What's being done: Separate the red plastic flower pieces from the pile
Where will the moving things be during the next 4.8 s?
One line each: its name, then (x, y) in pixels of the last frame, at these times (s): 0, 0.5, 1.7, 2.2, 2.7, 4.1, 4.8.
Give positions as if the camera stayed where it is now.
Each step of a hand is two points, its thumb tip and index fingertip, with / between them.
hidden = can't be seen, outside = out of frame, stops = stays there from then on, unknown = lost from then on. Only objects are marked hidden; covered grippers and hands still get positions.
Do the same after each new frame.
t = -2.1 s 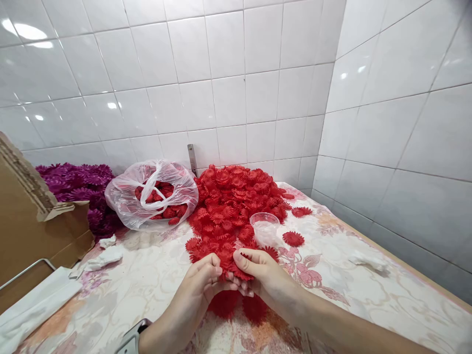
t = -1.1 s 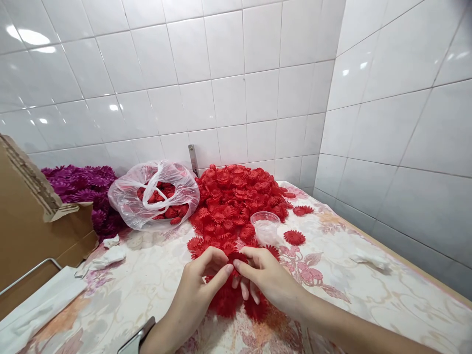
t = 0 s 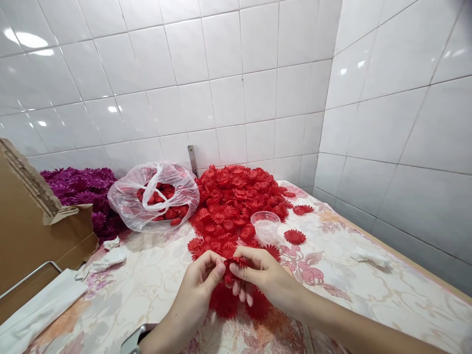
stack of red plastic flower pieces: (236, 264) (245, 251) (239, 258) (240, 271) (255, 236) (240, 259) (242, 276)
left hand: (230, 261)/(224, 274) (223, 256)/(215, 266) (233, 269)/(233, 268) (236, 272)/(235, 274) (221, 251)/(221, 256) (234, 272)/(236, 269) (237, 279)/(239, 279)
right hand: (227, 262)/(236, 275) (237, 244)/(242, 254) (234, 260)/(244, 276) (231, 276)/(250, 283) (243, 232)/(243, 247) (237, 262)/(241, 271) (235, 280)/(253, 283)

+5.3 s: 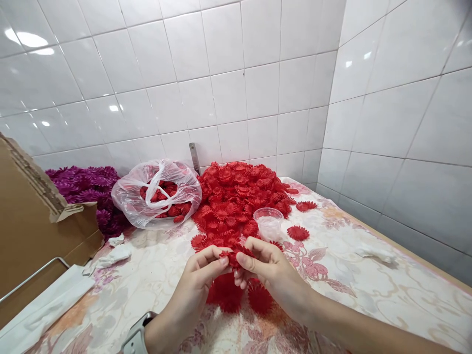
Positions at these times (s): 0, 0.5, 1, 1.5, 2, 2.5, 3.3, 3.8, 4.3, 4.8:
stack of red plastic flower pieces: (235, 258) (250, 238) (248, 250) (242, 261) (247, 272) (235, 263) (252, 241) (252, 241) (246, 252) (244, 263)
left hand: (232, 259)/(231, 267) (216, 249)/(207, 248) (219, 254)/(222, 252) (234, 262)/(235, 267) (241, 271)/(239, 275) (233, 258)/(230, 268) (222, 247)/(215, 248) (215, 256)/(217, 241) (224, 252)/(227, 248) (237, 266)/(235, 265)
right hand: (238, 253)/(246, 264) (242, 236)/(245, 242) (236, 250)/(242, 260) (231, 267)/(243, 270) (236, 274)/(250, 278) (233, 263)/(241, 271) (244, 237)/(248, 249) (240, 242)/(243, 249) (241, 254)/(248, 272) (245, 265)/(253, 282)

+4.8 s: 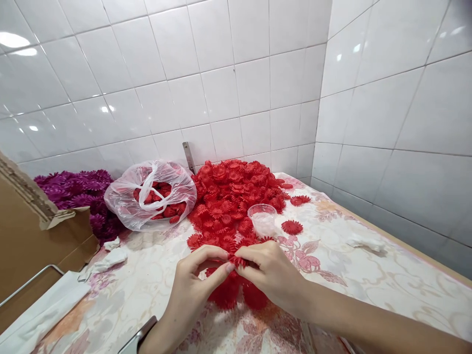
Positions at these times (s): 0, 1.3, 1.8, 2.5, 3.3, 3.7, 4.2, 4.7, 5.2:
stack of red plastic flower pieces: (237, 261) (234, 255) (243, 244) (243, 238) (235, 254) (244, 265) (234, 266) (231, 250) (233, 257)
left hand: (230, 264)/(229, 262) (231, 261)/(227, 260) (224, 255)/(219, 265) (213, 252)/(212, 239) (229, 264)/(230, 266) (237, 270)/(232, 272) (224, 265)/(229, 267) (222, 253)/(223, 254) (231, 260)/(230, 265)
right hand: (239, 262)/(247, 278) (237, 255)/(226, 255) (237, 240)/(239, 254) (236, 236)/(234, 244) (232, 254)/(249, 269) (237, 261)/(257, 271) (234, 270)/(231, 276) (236, 241)/(236, 258) (241, 258)/(231, 263)

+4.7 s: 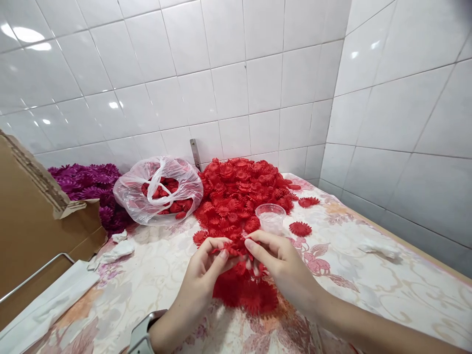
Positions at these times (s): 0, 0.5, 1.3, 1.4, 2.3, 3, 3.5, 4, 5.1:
stack of red plastic flower pieces: (240, 248) (242, 255) (248, 245) (247, 245) (245, 254) (250, 266) (239, 257) (263, 235) (243, 255)
left hand: (231, 250)/(232, 251) (240, 258)/(238, 262) (221, 249)/(221, 239) (225, 252)/(227, 247) (240, 260)/(241, 264) (246, 266)/(242, 265) (240, 254)/(235, 263) (230, 248)/(223, 251) (237, 257)/(239, 253)
right hand: (246, 239)/(244, 256) (250, 256)/(239, 260) (243, 247)/(237, 255) (245, 246)/(237, 255) (240, 252)/(246, 265) (247, 268)/(255, 275) (241, 252)/(242, 261) (251, 229)/(256, 241) (245, 258)/(255, 264)

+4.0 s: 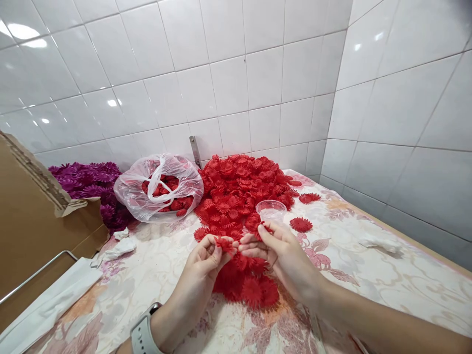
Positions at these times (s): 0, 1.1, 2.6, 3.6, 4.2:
stack of red plastic flower pieces: (263, 231) (244, 251) (239, 261) (237, 258) (239, 250)
left hand: (230, 244)/(223, 248) (237, 253)/(239, 249) (243, 257)/(239, 264) (239, 254)/(235, 269) (235, 249)/(230, 254)
right hand: (251, 226)/(256, 237) (245, 254)/(256, 260) (239, 260)/(250, 265) (239, 254)/(248, 264) (236, 250)/(244, 257)

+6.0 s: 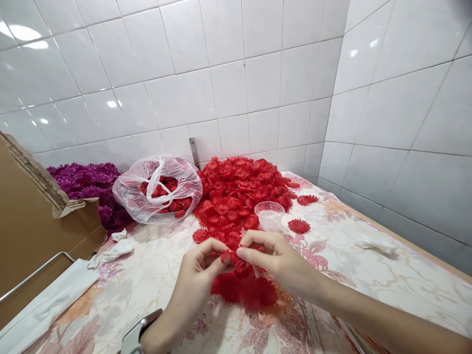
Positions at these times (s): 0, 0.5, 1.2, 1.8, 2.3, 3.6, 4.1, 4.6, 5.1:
stack of red plastic flower pieces: (235, 258) (251, 234) (249, 244) (246, 262) (257, 232) (237, 254) (241, 253) hidden hidden
left hand: (235, 254)/(231, 258) (226, 241)/(219, 242) (225, 241)/(217, 241) (246, 264)/(243, 267) (233, 247)/(226, 254) (234, 253)/(228, 249) (240, 258)/(237, 262) (228, 249)/(236, 251) (216, 234)/(221, 239)
right hand: (236, 252)/(244, 264) (244, 233)/(246, 233) (240, 238)/(248, 245) (242, 266)/(249, 270) (250, 228)/(251, 235) (243, 254)/(239, 255) (243, 257)/(247, 268) (237, 266)/(235, 249) (243, 257)/(235, 255)

